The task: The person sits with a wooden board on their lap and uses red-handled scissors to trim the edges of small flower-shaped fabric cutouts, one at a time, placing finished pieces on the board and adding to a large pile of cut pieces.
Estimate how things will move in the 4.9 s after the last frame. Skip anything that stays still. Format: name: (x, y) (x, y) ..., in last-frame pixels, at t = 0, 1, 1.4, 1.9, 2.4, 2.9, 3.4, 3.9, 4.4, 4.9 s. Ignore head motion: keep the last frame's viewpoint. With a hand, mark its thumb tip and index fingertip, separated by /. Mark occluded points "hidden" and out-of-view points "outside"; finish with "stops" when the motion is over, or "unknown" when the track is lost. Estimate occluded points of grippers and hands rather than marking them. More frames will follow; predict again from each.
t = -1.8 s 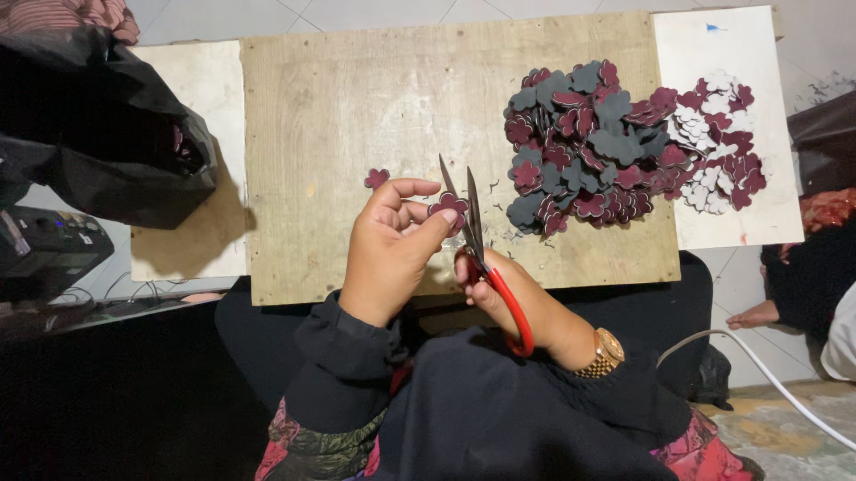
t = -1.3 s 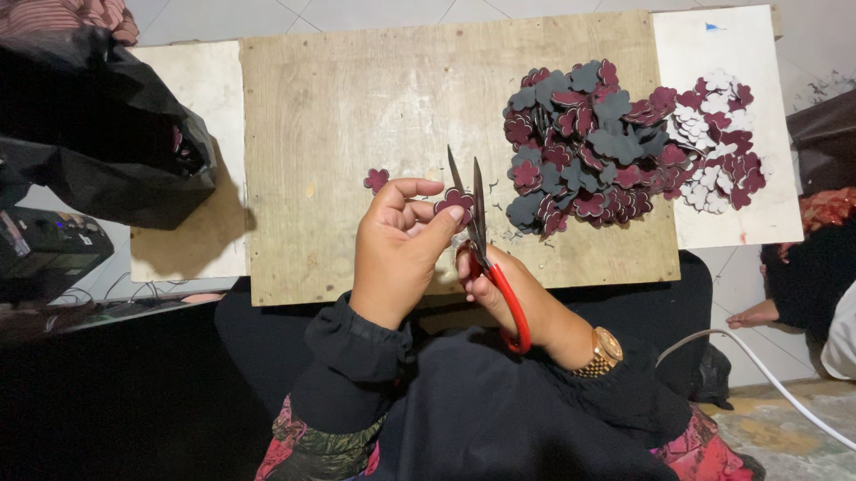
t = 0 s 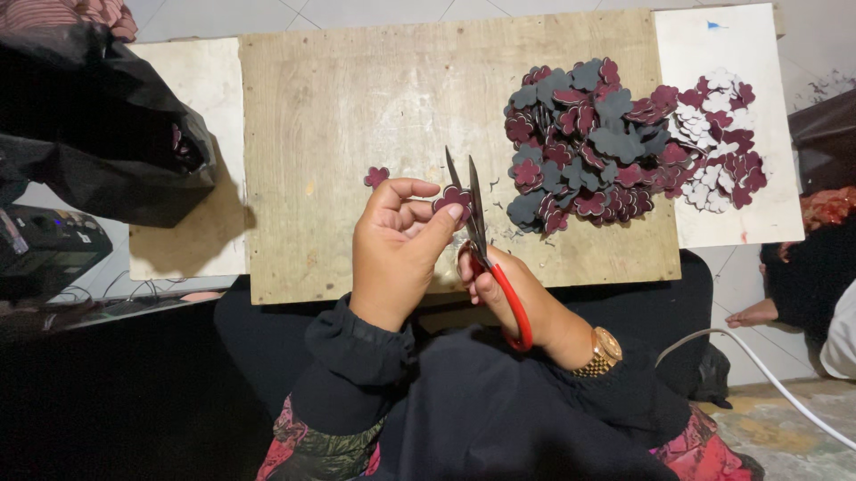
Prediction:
maroon fabric flower cutout: (453, 203) (436, 211) (440, 206) (447, 218) (448, 223) (448, 224) (433, 217) (447, 220) (449, 232) (451, 231)
left hand: (452, 212)/(436, 191) (438, 217)/(421, 193) (436, 213)/(425, 189) (445, 218)/(442, 206) (447, 218)/(444, 211) (450, 220)/(445, 215) (440, 217)/(433, 200) stops
right hand: (483, 281)/(465, 281) (474, 284)/(476, 291) (508, 277)/(477, 279) (485, 287)/(459, 277) (481, 284)/(461, 277) (482, 282)/(468, 283) (471, 278)/(476, 287) (485, 273)/(473, 278) (475, 287)/(468, 279) (477, 283)/(472, 281)

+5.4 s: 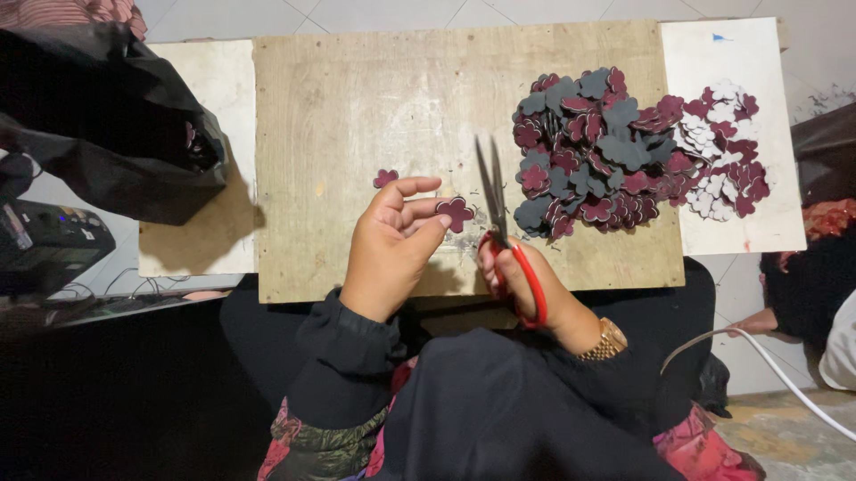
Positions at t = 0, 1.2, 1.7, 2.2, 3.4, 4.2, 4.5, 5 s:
red-handled scissors: (503, 238) (530, 217) (529, 219) (529, 217) (582, 243) (615, 240) (597, 240) (588, 207)
maroon fabric flower cutout: (455, 214) (313, 197) stops
maroon fabric flower cutout: (387, 178) (387, 178) (387, 178) (399, 187) (331, 203) stops
left hand: (442, 221)/(438, 185) (324, 193)/(290, 176) (390, 186)/(366, 175) (395, 191)/(393, 185) (514, 218)/(459, 168) (543, 214)/(547, 201) (527, 198)/(528, 197) (520, 193)/(524, 191)
right hand: (503, 253)/(487, 270) (539, 213)/(505, 242) (528, 217)/(498, 244) (522, 218)/(497, 242) (590, 245)/(544, 259) (609, 234)/(569, 249) (585, 231)/(554, 248) (523, 209)/(549, 201)

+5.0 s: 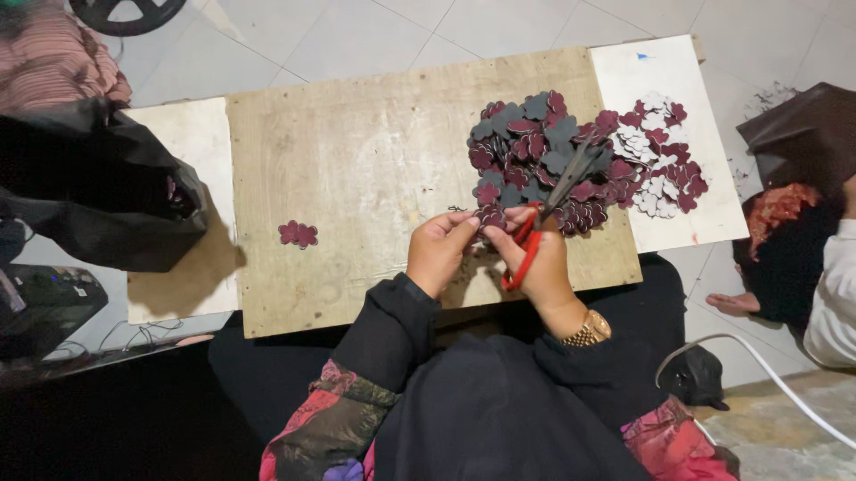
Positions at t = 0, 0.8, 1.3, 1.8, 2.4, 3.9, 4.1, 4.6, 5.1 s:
red-handled scissors: (542, 215) (524, 192) (509, 235) (474, 285) (469, 278) (466, 275) stops
maroon fabric flower cutout: (490, 218) (466, 218) (435, 222) (444, 229) (448, 228) (441, 231) (440, 231) (435, 232) (433, 234)
left hand: (481, 209)/(486, 206) (443, 219)/(455, 223) (418, 228)/(419, 223) (435, 240)/(426, 228) (439, 242)/(429, 241) (436, 241)/(424, 247) (436, 242)/(423, 243) stops
right hand: (484, 223)/(507, 213) (478, 216)/(498, 207) (473, 267)/(478, 254) (450, 316)/(442, 285) (455, 300)/(445, 290) (467, 298)/(438, 291) (466, 298)/(437, 290) (461, 301)/(439, 298) (456, 304)/(440, 298)

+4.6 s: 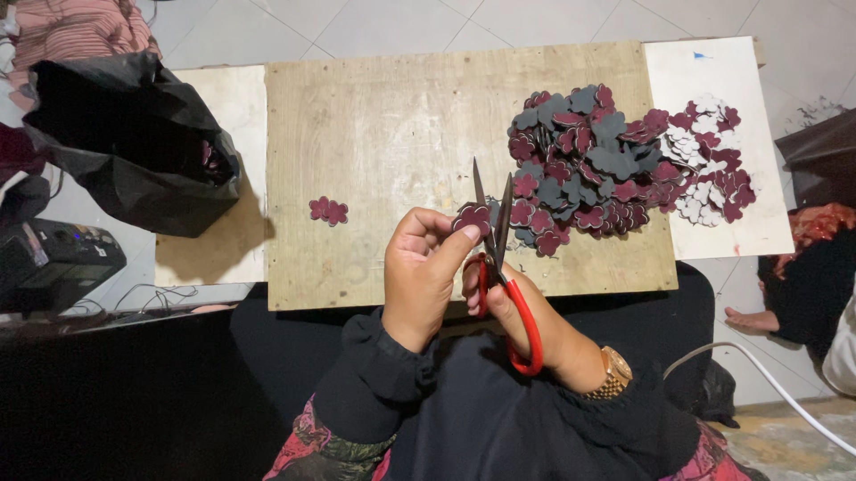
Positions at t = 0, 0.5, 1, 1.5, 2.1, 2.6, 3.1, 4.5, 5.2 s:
maroon fabric flower cutout: (472, 220) (470, 223) (471, 217) (472, 218) (476, 217) (466, 218) (458, 226) (481, 252) (484, 251)
left hand: (469, 230)/(454, 229) (468, 233)/(451, 232) (464, 227)/(459, 214) (468, 231)/(455, 218) (472, 229)/(458, 219) (464, 230)/(455, 218) (456, 232)/(449, 222) (476, 254)/(473, 251) (478, 251)/(474, 255)
right hand: (495, 294)/(467, 289) (490, 296)/(468, 289) (484, 289)/(471, 290) (487, 296)/(462, 280) (487, 282)/(470, 284) (489, 288)/(475, 293) (487, 292)/(480, 304) (504, 304)/(473, 302) (493, 297)/(471, 289)

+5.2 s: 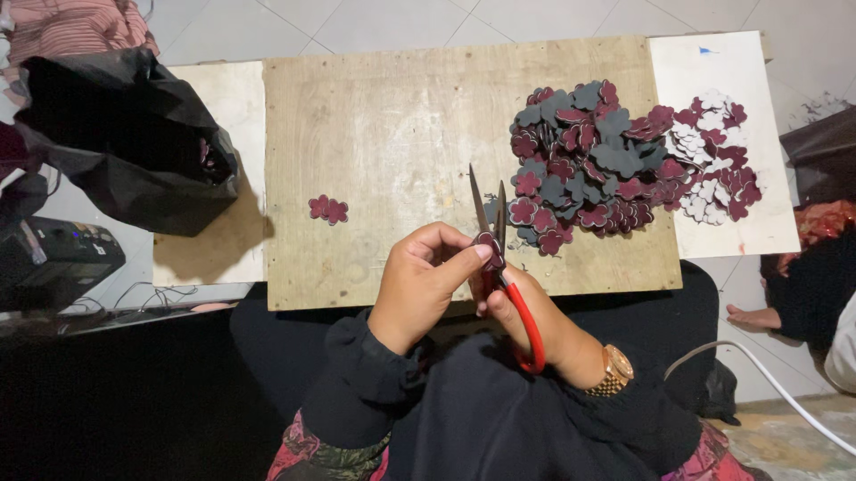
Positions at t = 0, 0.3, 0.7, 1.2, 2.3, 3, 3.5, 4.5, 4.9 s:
red-handled scissors: (500, 274) (499, 273) (495, 273) (493, 272) (491, 269) (489, 273) (489, 269) (485, 271) (482, 273)
maroon fabric flower cutout: (487, 251) (484, 249) (473, 246) (461, 244) (446, 230) (461, 234) (462, 230) (450, 222) (447, 227)
left hand: (481, 251)/(477, 255) (477, 249)/(474, 250) (469, 245)/(464, 242) (455, 240)/(455, 235) (445, 233)/(446, 223) (459, 235)/(458, 228) (460, 233)/(458, 224) (450, 225)/(435, 195) (451, 231)/(431, 196)

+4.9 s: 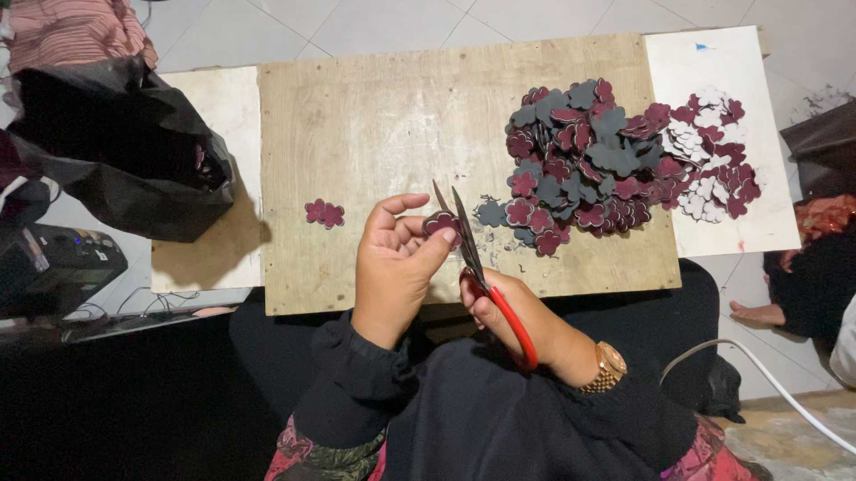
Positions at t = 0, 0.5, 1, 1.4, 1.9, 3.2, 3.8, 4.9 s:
maroon fabric flower cutout: (443, 230) (446, 234) (443, 232) (448, 243) (456, 246) (473, 254) (463, 252) (459, 251)
left hand: (447, 234)/(426, 199) (450, 238)/(429, 204) (437, 238)/(410, 194) (440, 246)/(413, 198) (452, 251)/(436, 218) (467, 254)/(463, 254) (456, 253)/(457, 241) (452, 243)/(456, 241)
right hand: (477, 304)/(469, 305) (488, 304)/(473, 310) (485, 306)/(479, 313) (486, 322)/(472, 314) (493, 317)/(468, 310) (487, 307)/(470, 296) (487, 302)/(477, 303) (482, 298)/(478, 306)

